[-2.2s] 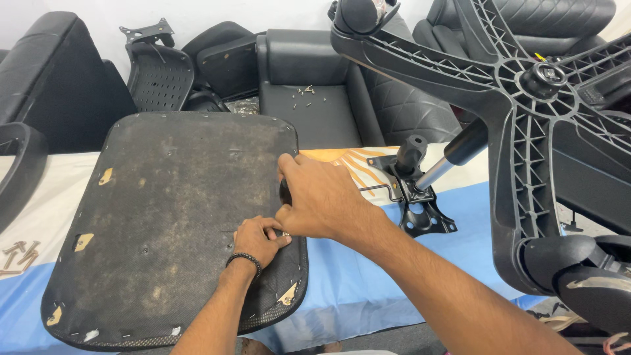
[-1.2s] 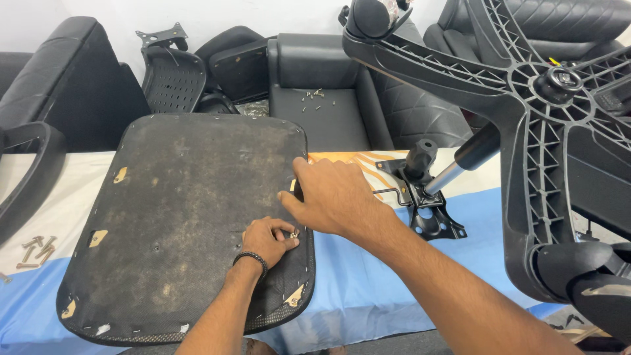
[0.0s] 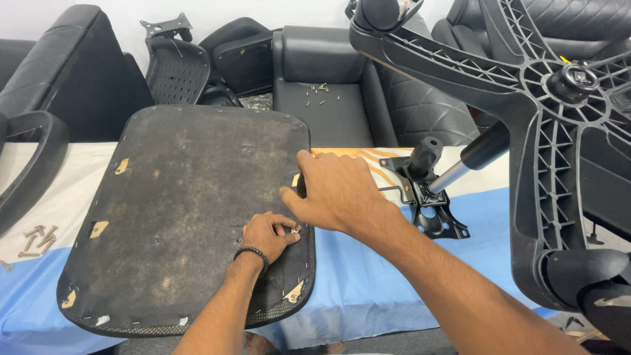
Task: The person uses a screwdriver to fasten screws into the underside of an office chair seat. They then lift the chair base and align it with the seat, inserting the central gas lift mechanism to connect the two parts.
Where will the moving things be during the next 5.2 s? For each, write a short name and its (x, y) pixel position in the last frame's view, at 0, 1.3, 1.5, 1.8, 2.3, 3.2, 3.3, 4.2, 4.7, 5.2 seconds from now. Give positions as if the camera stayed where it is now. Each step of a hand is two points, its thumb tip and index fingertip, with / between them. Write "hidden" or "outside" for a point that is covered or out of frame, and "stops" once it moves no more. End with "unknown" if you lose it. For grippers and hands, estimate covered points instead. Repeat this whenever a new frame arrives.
black-handled screwdriver: (302, 190) (302, 194) (301, 208) (301, 193) (301, 189) (300, 189) (299, 208) (300, 184) (300, 206) (303, 191)
right hand: (293, 191)/(314, 180) (297, 195)/(308, 175) (294, 178)/(317, 183) (302, 197)/(311, 175) (301, 195)/(306, 169) (287, 189)/(314, 178) (291, 180)/(314, 180) (288, 189)/(311, 172) (294, 181)/(309, 177) (301, 194)/(312, 182)

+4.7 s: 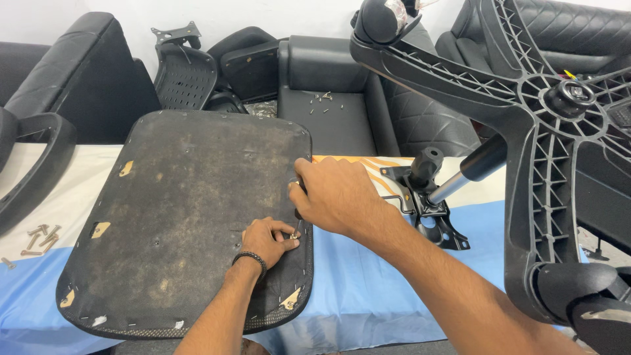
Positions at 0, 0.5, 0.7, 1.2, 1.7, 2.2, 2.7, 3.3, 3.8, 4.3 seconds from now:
black-handled screwdriver: (299, 212) (302, 197) (302, 198) (300, 193) (301, 193) (299, 190) (299, 211) (298, 212) (299, 195) (301, 193)
right hand: (294, 187)/(309, 184) (300, 200)/(312, 188) (295, 199)/(314, 182) (300, 200)/(303, 172) (291, 192)/(307, 180) (288, 192)/(312, 180) (296, 185)/(313, 181) (297, 186)/(314, 185) (298, 198)/(308, 183) (297, 190)/(309, 178)

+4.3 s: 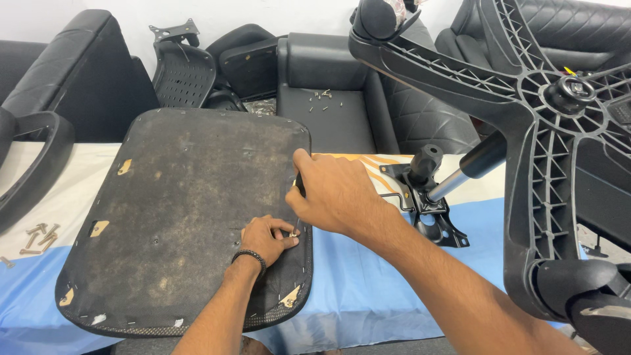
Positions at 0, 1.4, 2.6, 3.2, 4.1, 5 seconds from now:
right hand: (297, 188)/(309, 176) (295, 191)/(312, 175) (299, 196)/(308, 176) (302, 198)/(305, 176) (288, 193)/(309, 185) (301, 202)/(297, 180)

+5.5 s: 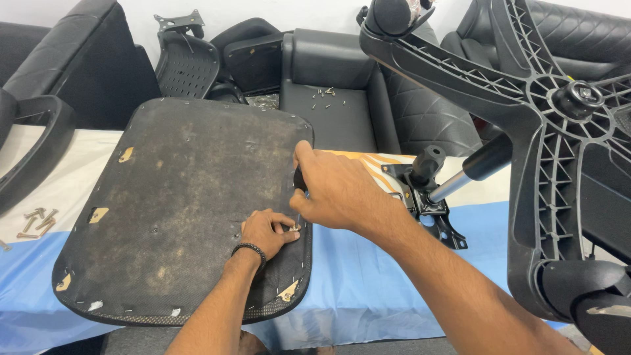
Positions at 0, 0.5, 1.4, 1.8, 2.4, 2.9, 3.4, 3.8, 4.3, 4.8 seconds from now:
black-handled screwdriver: (300, 185) (298, 197) (308, 195) (309, 199) (306, 189) (313, 183) (319, 213) (293, 228) (231, 239) (201, 235)
small metal screw: (295, 228) (297, 229) (299, 230) (298, 229) (292, 220) (287, 215) (280, 223) (244, 225) (163, 229) (99, 233)
left hand: (298, 239)/(296, 229) (298, 238)/(297, 229) (298, 239)/(300, 228) (300, 236)/(297, 229) (297, 228)/(292, 222) (290, 221)/(288, 216) (279, 228)/(280, 218) (244, 232)/(242, 223) (164, 233)/(160, 225) (101, 238)/(95, 233)
right hand: (304, 192)/(307, 169) (292, 192)/(305, 177) (300, 191)/(315, 187) (318, 208)/(312, 201) (305, 197)/(303, 176) (311, 187)/(315, 166) (327, 205)/(337, 195) (313, 219)/(322, 221) (259, 234)/(244, 236) (216, 238)/(204, 236)

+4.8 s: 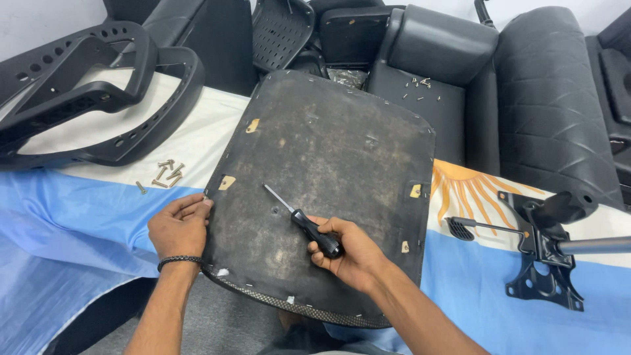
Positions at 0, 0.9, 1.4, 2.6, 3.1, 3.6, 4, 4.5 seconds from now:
black-handled screwdriver: (304, 221) (257, 195) (268, 201) (379, 277) (441, 286) (437, 294) (428, 304) (431, 304)
small metal screw: (206, 198) (185, 173) (181, 171) hidden hidden hidden hidden hidden
left hand: (208, 204)/(202, 198) (184, 182)/(178, 174) (190, 172)/(182, 165) (342, 265)/(338, 257) (369, 284)/(367, 267) (369, 305)/(375, 286) (375, 301)/(378, 288) (381, 305)/(384, 293)
right hand: (322, 227)/(302, 221) (263, 204)/(257, 202) (275, 207)/(268, 207) (390, 294)/(386, 273) (451, 295)/(457, 276) (452, 292)/(459, 282) (440, 304)/(449, 298) (444, 309)/(450, 299)

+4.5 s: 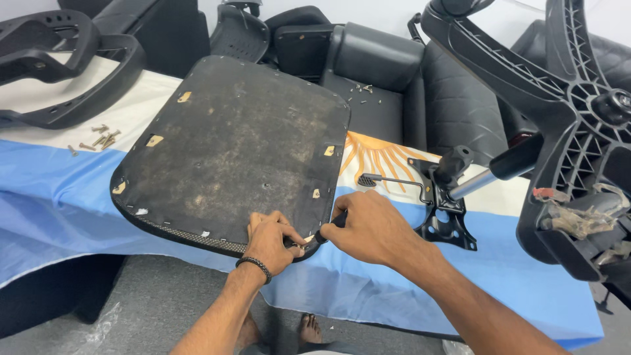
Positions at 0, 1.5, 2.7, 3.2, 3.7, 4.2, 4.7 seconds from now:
black-handled screwdriver: (324, 232) (310, 232) (314, 233) (319, 221) stops
right hand: (332, 231)/(343, 229) (326, 230)/(322, 225) (305, 219)/(334, 217) (316, 230)/(330, 221) (318, 228)/(331, 219) (317, 227)/(326, 212) (317, 227)/(327, 213)

